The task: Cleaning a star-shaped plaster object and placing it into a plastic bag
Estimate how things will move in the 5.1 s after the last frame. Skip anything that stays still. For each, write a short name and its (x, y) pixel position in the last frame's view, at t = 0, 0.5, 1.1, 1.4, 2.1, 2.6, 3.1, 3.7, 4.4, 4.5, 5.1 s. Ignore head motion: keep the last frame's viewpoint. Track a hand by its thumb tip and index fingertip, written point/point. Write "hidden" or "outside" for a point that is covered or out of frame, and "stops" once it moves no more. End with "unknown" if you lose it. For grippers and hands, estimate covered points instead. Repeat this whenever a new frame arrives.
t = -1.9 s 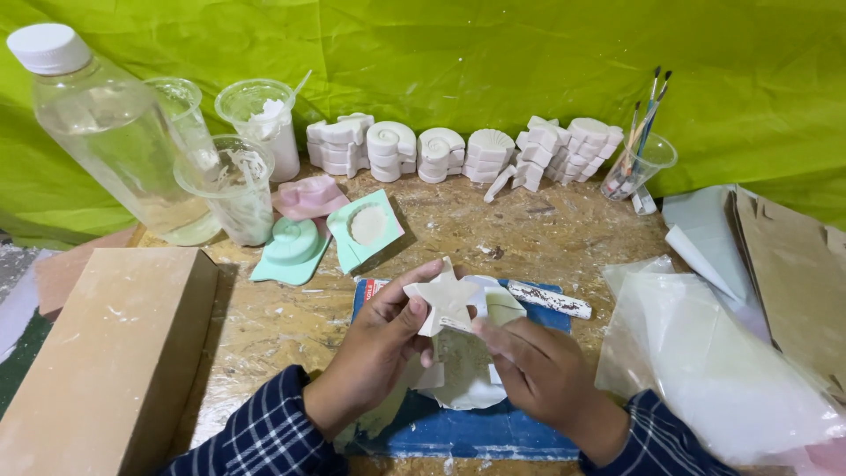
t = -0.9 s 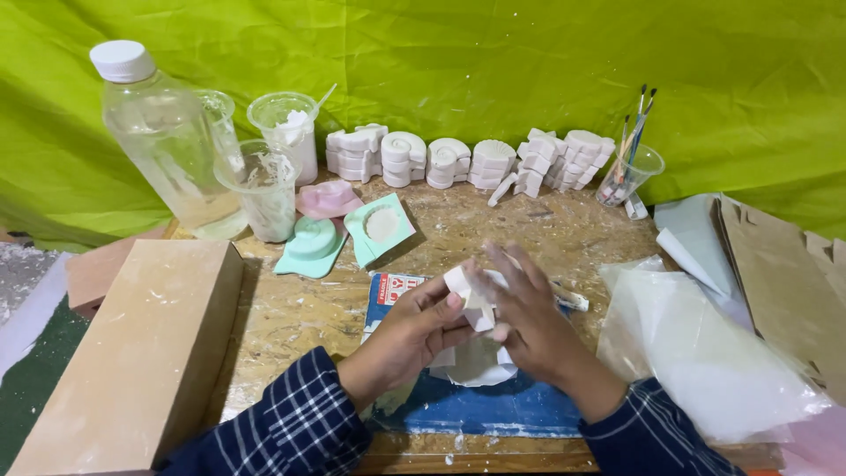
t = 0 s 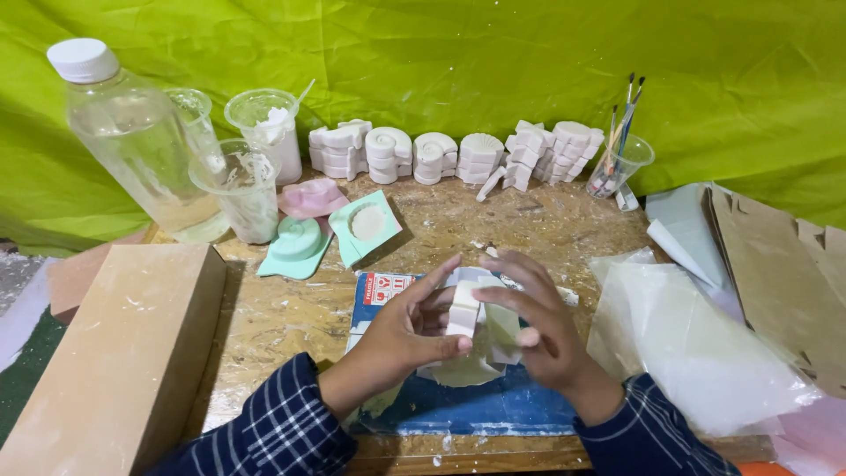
white plaster star: (463, 311) (462, 307) (466, 318) (473, 329) (476, 333) (477, 341) (481, 341) (482, 326) (482, 348) stops
left hand: (468, 348)/(456, 255) (471, 343)/(438, 237) (461, 346)/(448, 263) (463, 340)/(446, 286) (459, 343)/(441, 303) (465, 353)/(453, 317) (465, 354)/(460, 324) (457, 330)/(473, 303) (469, 355)/(478, 324) (468, 351)/(479, 324) (465, 343)/(476, 289)
right hand: (529, 340)/(479, 299) (505, 355)/(459, 305) (528, 348)/(473, 313) (531, 346)/(476, 321) (545, 341)/(492, 305) (548, 351)/(484, 337) (558, 338)/(488, 343) (475, 339)/(472, 298) (553, 350)/(501, 347) (568, 336)/(518, 334) (573, 346)/(508, 332)

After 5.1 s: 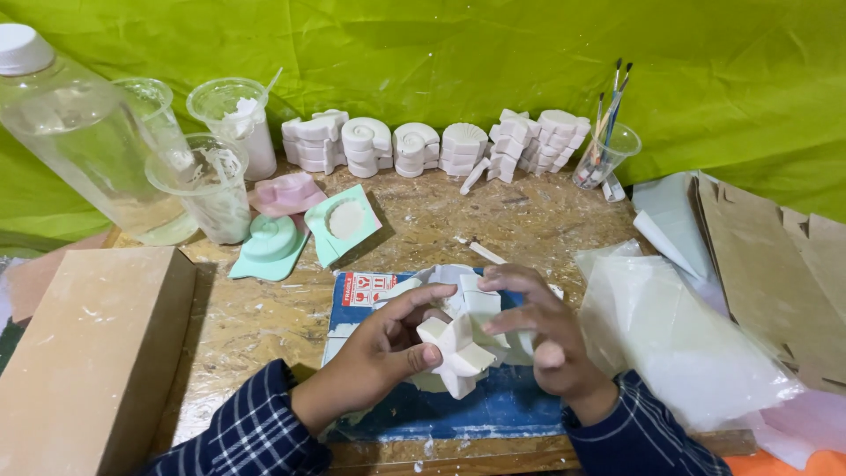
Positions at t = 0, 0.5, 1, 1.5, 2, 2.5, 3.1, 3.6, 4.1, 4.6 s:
white plaster star: (455, 353) (454, 352) (459, 357) (456, 365) (452, 363) (456, 374) stops
left hand: (441, 352)/(455, 292) (436, 347)/(449, 281) (449, 362)/(439, 268) (448, 376)/(438, 271) (444, 370)/(432, 264) (447, 382)/(436, 268) (453, 387)/(446, 273) (456, 377)/(454, 276) (456, 369)/(453, 276) (454, 367)/(452, 275)
right hand: (552, 358)/(487, 339) (540, 363)/(477, 328) (530, 348)/(453, 311) (546, 333)/(478, 336) (540, 340)/(469, 308) (531, 359)/(452, 341) (483, 334)/(459, 326) (470, 334)/(458, 339) (474, 331)/(460, 336) (475, 333)/(460, 332)

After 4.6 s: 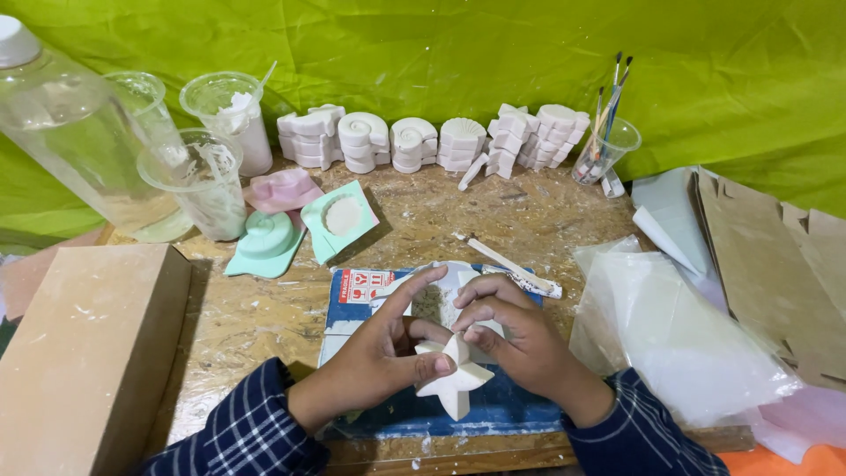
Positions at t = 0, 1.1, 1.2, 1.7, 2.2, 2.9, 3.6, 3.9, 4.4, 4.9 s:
white plaster star: (453, 374) (441, 356) (442, 353) (439, 347) (441, 339) (448, 352) (424, 310) (421, 297) (428, 291) (436, 268)
clear plastic bag: (646, 331) (646, 331) (646, 331) (646, 331) (646, 331) (646, 331) (646, 331) (629, 339) (644, 329) (636, 256)
left hand: (450, 366)/(449, 272) (433, 358)/(423, 257) (434, 358)/(418, 255) (432, 342)/(416, 251) (438, 357)/(427, 258) (442, 377)/(417, 252) (418, 308)/(426, 263) (409, 294)/(412, 256) (413, 301)/(428, 290) (444, 292)/(456, 268)
right hand: (472, 331)/(457, 330) (538, 319)/(487, 334) (519, 337)/(472, 322) (504, 348)/(448, 302) (448, 376)/(451, 314) (521, 331)/(440, 300) (546, 268)/(542, 234) (623, 327)/(651, 267) (665, 281)/(689, 227) (699, 201)/(758, 141)

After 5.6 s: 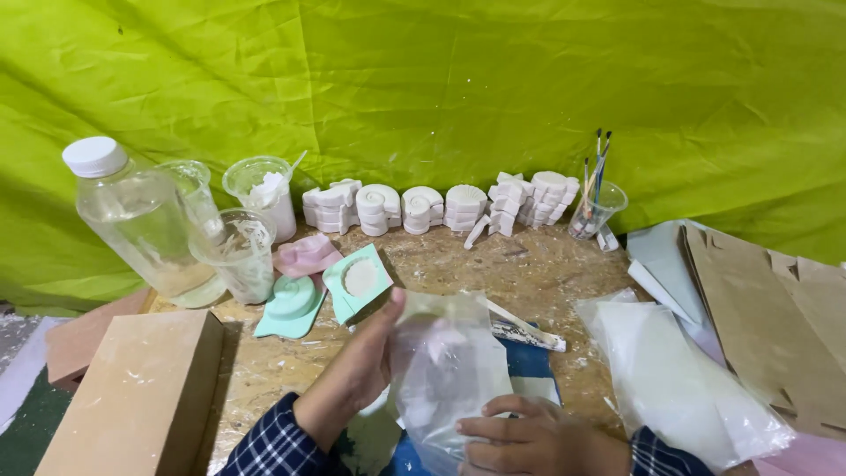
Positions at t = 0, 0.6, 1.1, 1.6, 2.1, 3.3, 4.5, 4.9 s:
white plaster star: (443, 346) (468, 342) (479, 341) (527, 352) (509, 414) (545, 334) (515, 345) (511, 359)
clear plastic bag: (447, 383) (454, 402) (471, 398) (452, 393) (452, 427) (468, 434) (466, 432) (458, 438)
left hand: (397, 294)/(443, 313) (465, 366)/(466, 376) (468, 368)/(477, 361) (459, 358)/(432, 370) (473, 383)/(463, 375) (461, 378)/(462, 376) (468, 388)/(472, 383) (466, 380)/(467, 376)
right hand: (491, 475)/(465, 464) (490, 355)/(481, 315) (497, 354)/(489, 324) (538, 356)/(522, 284) (515, 430)/(486, 366) (553, 360)/(556, 309) (529, 359)/(532, 312) (519, 368)/(517, 329)

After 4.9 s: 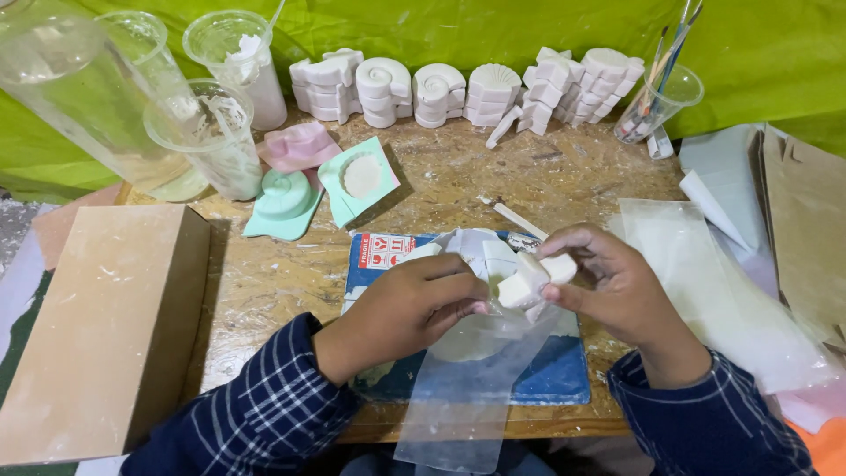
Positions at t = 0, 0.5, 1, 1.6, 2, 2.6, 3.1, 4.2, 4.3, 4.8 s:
white plaster star: (535, 282) (539, 290) (532, 287) (511, 281) (498, 297) (485, 267) (489, 279) (484, 304) (484, 306) (497, 271)
clear plastic bag: (469, 377) (468, 377) (460, 370) (445, 364) (458, 359) (470, 339) (490, 350) (500, 355) (500, 356) (500, 337)
left hand: (481, 305)/(484, 301) (482, 310)/(485, 308) (480, 307)/(487, 305) (506, 331)/(493, 223) (501, 322)/(503, 259) (479, 287)/(469, 241) (481, 292)/(475, 263) (492, 306)/(487, 249) (493, 307)/(479, 247) (468, 256)/(462, 260)
right hand: (545, 293)/(548, 249) (555, 300)/(554, 268) (541, 294)/(541, 267) (524, 294)/(522, 265) (528, 310)/(492, 268) (525, 270)/(522, 267) (537, 264)/(531, 270) (539, 300)/(486, 254) (518, 317)/(480, 268) (508, 286)/(509, 254)

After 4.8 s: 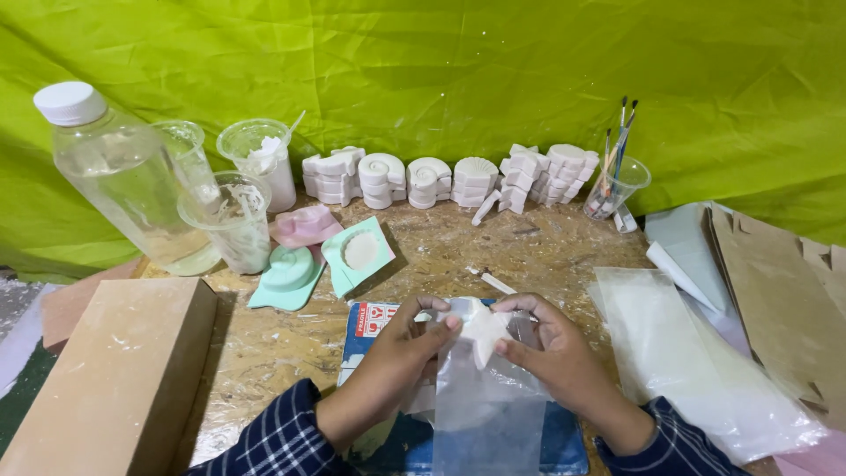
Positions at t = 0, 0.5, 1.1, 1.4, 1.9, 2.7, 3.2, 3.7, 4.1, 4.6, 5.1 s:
white plaster star: (482, 331) (485, 340) (476, 386) (474, 398) (477, 403) (485, 360) (478, 349) (478, 369) (474, 377) (486, 358) (486, 372)
clear plastic bag: (489, 394) (494, 395) (466, 418) (456, 415) (471, 412) (465, 400) (464, 400) (471, 401) (457, 400) (453, 387) (460, 397)
left hand: (455, 316)/(450, 321) (461, 326)/(452, 340) (453, 326)/(446, 342) (447, 320)/(442, 336) (442, 320)/(439, 340) (480, 366)/(462, 297) (467, 345)/(470, 310) (483, 364)/(470, 303) (448, 325)/(454, 277) (477, 353)/(468, 307) (480, 359)/(490, 348)
right hand: (494, 344)/(493, 316) (495, 351)/(496, 323) (492, 381)/(479, 360) (490, 366)/(490, 362) (494, 349)/(492, 347) (506, 336)/(499, 326) (503, 335)/(502, 318) (509, 348)/(484, 323) (492, 359)/(477, 344) (503, 350)/(496, 337) (512, 345)/(494, 345)

